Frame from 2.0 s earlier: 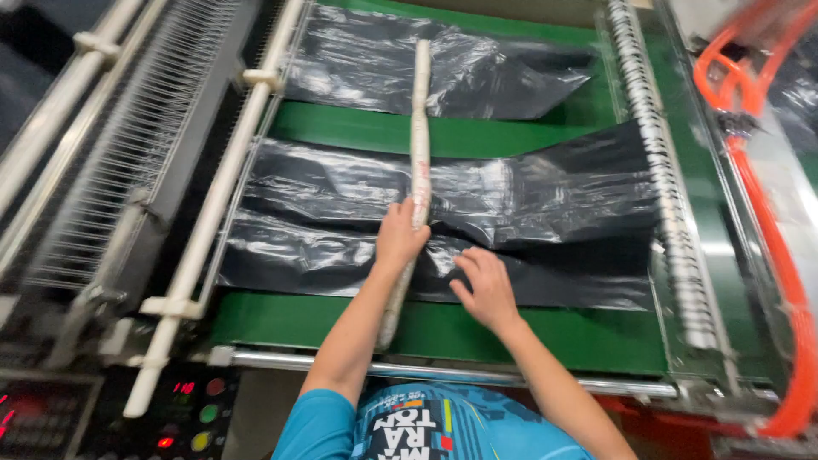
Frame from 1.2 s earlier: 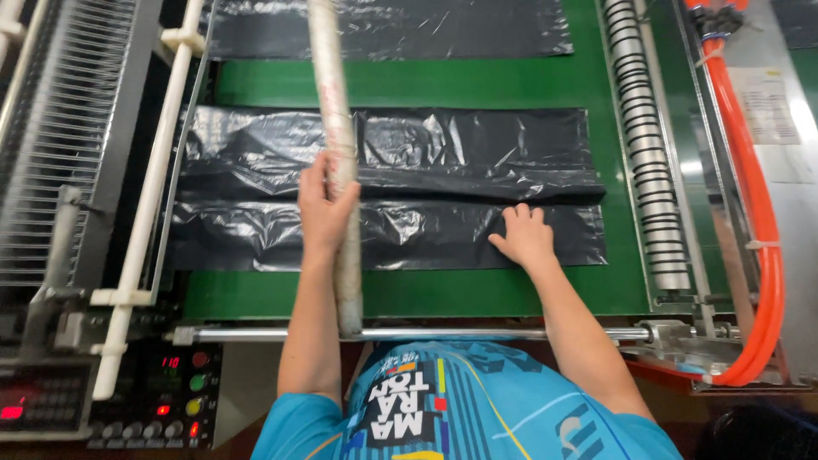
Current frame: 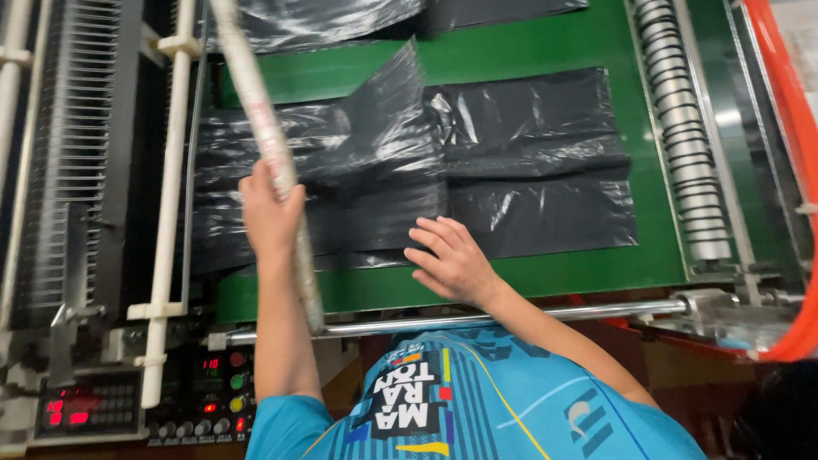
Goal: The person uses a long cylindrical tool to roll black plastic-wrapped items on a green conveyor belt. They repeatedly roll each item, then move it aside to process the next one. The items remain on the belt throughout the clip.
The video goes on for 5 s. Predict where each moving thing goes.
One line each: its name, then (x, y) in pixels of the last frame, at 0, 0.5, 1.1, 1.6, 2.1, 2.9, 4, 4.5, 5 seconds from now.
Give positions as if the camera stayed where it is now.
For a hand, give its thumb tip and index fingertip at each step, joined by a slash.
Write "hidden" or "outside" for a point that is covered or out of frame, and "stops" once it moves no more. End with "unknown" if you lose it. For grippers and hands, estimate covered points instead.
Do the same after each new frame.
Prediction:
long white wrapped rod with red writing: (259, 112) (496, 131) (282, 113) (222, 116) (478, 116) (140, 134) (446, 114) (150, 130) (355, 94)
left hand: (300, 190)/(268, 163) (487, 200)/(478, 161) (315, 192)/(282, 156) (271, 191)/(236, 166) (472, 192)/(460, 156) (218, 204)/(161, 185) (445, 176)/(427, 142) (230, 204)/(178, 186) (380, 169)/(353, 144)
right hand: (410, 273)/(406, 253) (525, 212)/(555, 179) (492, 218)/(500, 176) (416, 278)/(411, 260) (516, 199)/(534, 165) (388, 299)/(374, 274) (519, 203)/(541, 175) (390, 298)/(372, 271) (425, 223)/(425, 191)

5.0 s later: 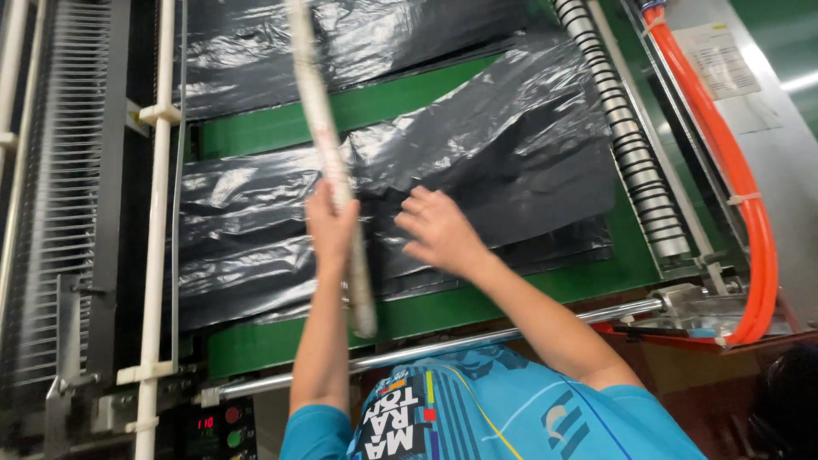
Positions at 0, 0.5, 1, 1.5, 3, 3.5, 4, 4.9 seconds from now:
long white wrapped rod with red writing: (323, 137) (402, 149) (152, 196) (276, 161) (228, 187) (459, 146) (439, 139) (438, 130)
left hand: (354, 202)/(326, 182) (410, 210)/(389, 181) (230, 251)/(177, 239) (315, 215)/(283, 193) (272, 233)/(233, 212) (469, 205)/(450, 175) (460, 196)/(432, 169) (344, 243)/(324, 213)
right hand: (401, 248)/(397, 217) (496, 222)/(517, 193) (378, 325)/(360, 297) (384, 287)/(369, 250) (366, 326)/(346, 299) (503, 213)/(530, 184) (458, 212)/(463, 186) (454, 197)/(461, 160)

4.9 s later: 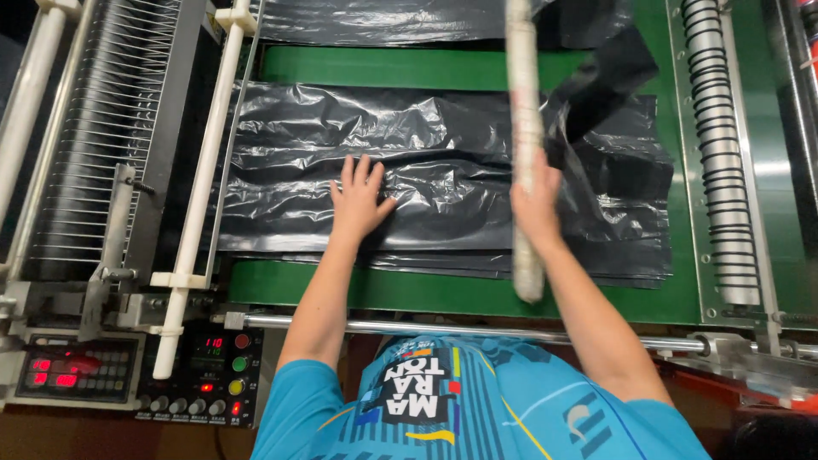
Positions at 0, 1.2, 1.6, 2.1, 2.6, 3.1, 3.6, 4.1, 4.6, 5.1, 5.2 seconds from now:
long white wrapped rod with red writing: (524, 112) (347, 120) (492, 109) (584, 127) (466, 115) (438, 99) (595, 125) (545, 102) (344, 110) (481, 96) (492, 89)
left hand: (393, 204)/(381, 168) (311, 186)/(310, 183) (394, 219)/(383, 183) (445, 249)/(447, 246) (421, 221)/(419, 208) (377, 192)/(367, 164) (409, 249)/(414, 204) (436, 262)/(433, 254) (341, 177)/(339, 187) (351, 171)/(345, 168) (346, 170)/(343, 165)
right hand: (518, 186)/(539, 151) (369, 205)/(374, 155) (495, 189)/(507, 148) (572, 198)/(594, 158) (465, 186)/(481, 137) (449, 190)/(458, 151) (562, 201)/(596, 170) (526, 192)/(558, 148) (403, 229)/(406, 180) (486, 220)/(511, 175) (490, 215)/(516, 174)

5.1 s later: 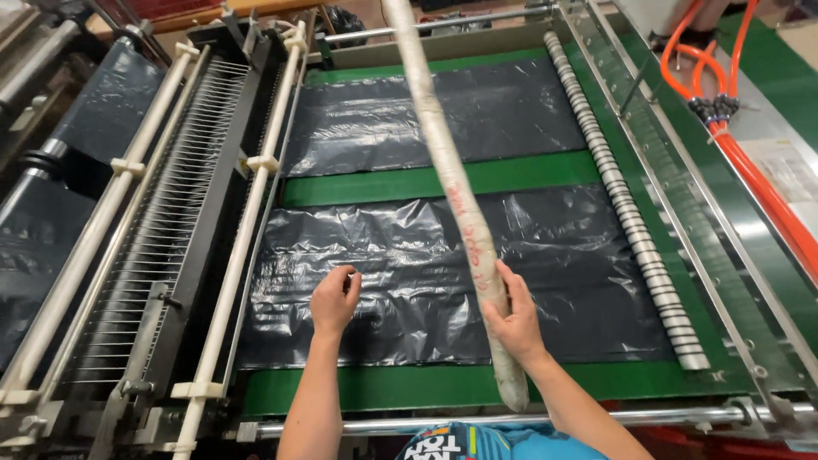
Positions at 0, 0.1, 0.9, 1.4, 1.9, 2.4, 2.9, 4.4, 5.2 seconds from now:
long white wrapped rod with red writing: (461, 201) (470, 194) (445, 192) (425, 205) (476, 219) (564, 213) (563, 205) (578, 222) (313, 241)
left hand: (359, 274)/(354, 273) (355, 274)/(351, 270) (341, 281)/(340, 276) (324, 278)/(319, 273) (396, 309)/(380, 278) (429, 348)/(430, 317) (432, 356)/(425, 338) (395, 314)/(386, 286) (313, 270)/(299, 255)
right hand: (485, 304)/(499, 261) (488, 300)/(504, 260) (481, 309)/(489, 268) (455, 311)/(462, 270) (490, 279)/(493, 246) (555, 275)/(570, 245) (557, 281)/(575, 243) (576, 295)/(583, 259) (382, 334)/(367, 297)

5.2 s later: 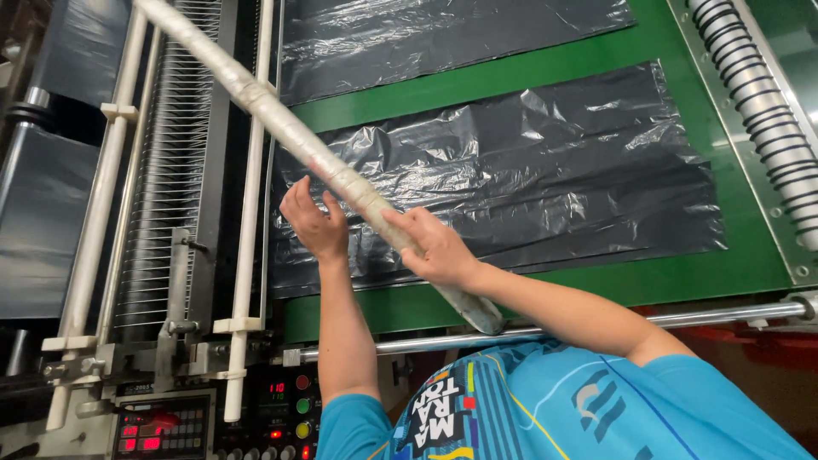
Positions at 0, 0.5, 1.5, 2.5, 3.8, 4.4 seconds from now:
long white wrapped rod with red writing: (320, 160) (511, 110) (393, 135) (594, 120) (564, 125) (570, 116)
left hand: (325, 194)/(308, 179) (386, 213)/(366, 187) (345, 196)/(334, 184) (407, 230)/(394, 211) (403, 222)/(386, 195) (416, 226)/(412, 220)
right hand: (405, 252)/(385, 215) (532, 197)/(531, 157) (451, 234)/(437, 193) (597, 197)/(603, 159) (578, 199)/(583, 159) (576, 199)/(582, 156)

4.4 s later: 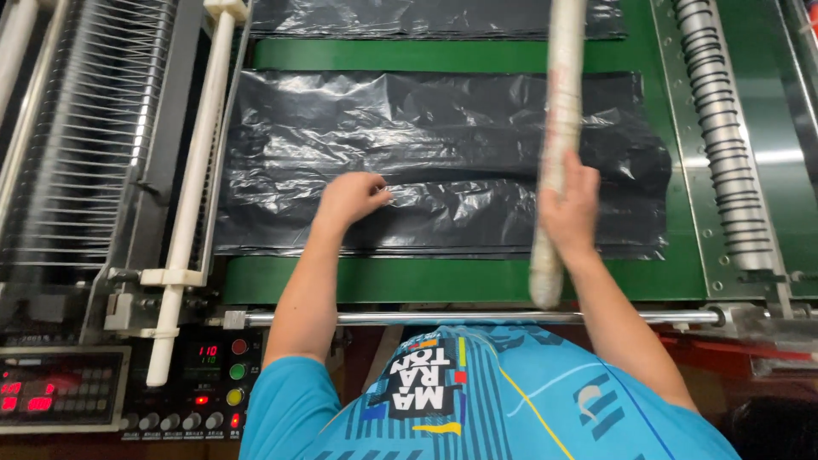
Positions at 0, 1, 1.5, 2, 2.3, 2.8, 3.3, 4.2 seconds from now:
long white wrapped rod with red writing: (562, 109) (531, 105) (559, 114) (346, 118) (366, 116) (600, 121) (478, 93) (528, 104)
left hand: (388, 195)/(384, 188) (382, 199)/(366, 161) (440, 260)/(453, 227) (291, 149)/(269, 128) (330, 153)/(310, 127) (400, 209)/(388, 174) (376, 175)/(368, 156) (382, 190)/(365, 160)
right hand: (551, 192)/(566, 151) (525, 189)/(536, 145) (548, 186)/(561, 143) (409, 224)/(396, 181) (419, 211)/(409, 167) (579, 190)/(602, 153) (494, 192)/(504, 142) (530, 176)/(541, 141)

